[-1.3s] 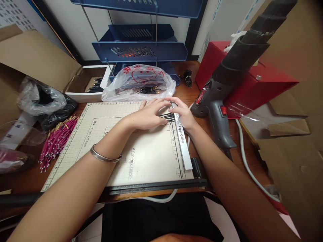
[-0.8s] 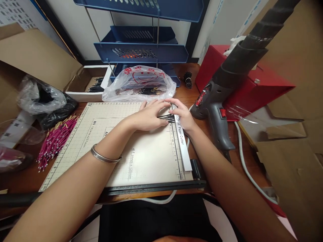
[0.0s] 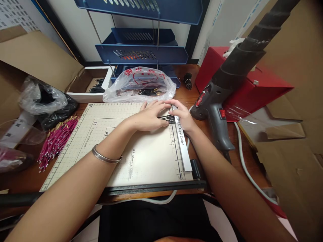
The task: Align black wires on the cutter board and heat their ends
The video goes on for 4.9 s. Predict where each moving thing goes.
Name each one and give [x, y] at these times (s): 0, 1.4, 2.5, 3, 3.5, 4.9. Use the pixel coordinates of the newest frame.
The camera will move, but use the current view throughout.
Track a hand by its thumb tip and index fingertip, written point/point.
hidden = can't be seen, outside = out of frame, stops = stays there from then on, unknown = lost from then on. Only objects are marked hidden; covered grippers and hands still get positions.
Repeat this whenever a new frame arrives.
left hand: [169, 124]/[172, 108] [170, 126]/[167, 121] [170, 123]/[168, 120] [170, 118]/[167, 120] [169, 115]/[165, 118] [167, 116]/[163, 119]
right hand: [169, 113]/[165, 104] [169, 111]/[167, 110] [171, 112]/[167, 109] [171, 112]/[167, 109] [171, 114]/[167, 110] [167, 119]/[169, 120]

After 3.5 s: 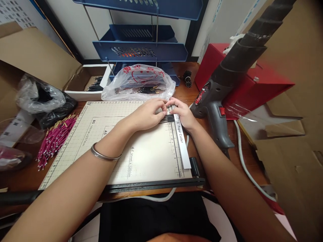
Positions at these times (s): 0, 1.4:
right hand: [170, 112]/[166, 108] [166, 117]/[168, 118]

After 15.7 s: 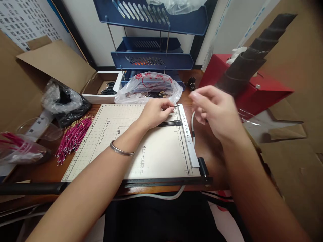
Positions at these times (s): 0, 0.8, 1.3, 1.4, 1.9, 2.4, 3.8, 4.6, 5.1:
left hand: [173, 108]/[175, 110] [173, 110]/[177, 111] [176, 109]/[175, 111] [176, 109]/[175, 112] [179, 108]/[175, 114] [179, 106]/[175, 116] [174, 107]/[174, 110] [170, 107]/[170, 108] [168, 110]/[168, 112]
right hand: [189, 93]/[190, 96] [175, 107]/[179, 113] [178, 105]/[182, 113] [178, 106]/[182, 113] [179, 103]/[181, 111] [177, 102]/[180, 110] [177, 101]/[182, 110] [180, 101]/[183, 109] [177, 105]/[179, 110]

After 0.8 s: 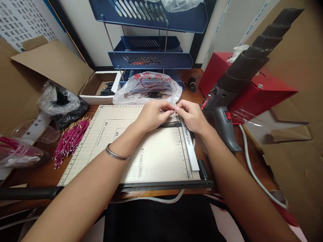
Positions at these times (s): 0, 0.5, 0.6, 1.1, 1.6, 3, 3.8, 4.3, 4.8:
left hand: [172, 112]/[175, 112] [174, 110]/[174, 113] [175, 111]/[173, 113] [177, 109]/[174, 116] [178, 108]/[174, 118] [172, 109]/[172, 111] [169, 109]/[169, 109] [166, 112]/[167, 113] [167, 113]/[167, 115]
right hand: [173, 108]/[178, 114] [176, 107]/[181, 114] [177, 107]/[180, 114] [177, 104]/[180, 112] [176, 104]/[178, 112] [176, 102]/[181, 112] [179, 103]/[182, 111] [175, 107]/[178, 111] [178, 104]/[183, 100]

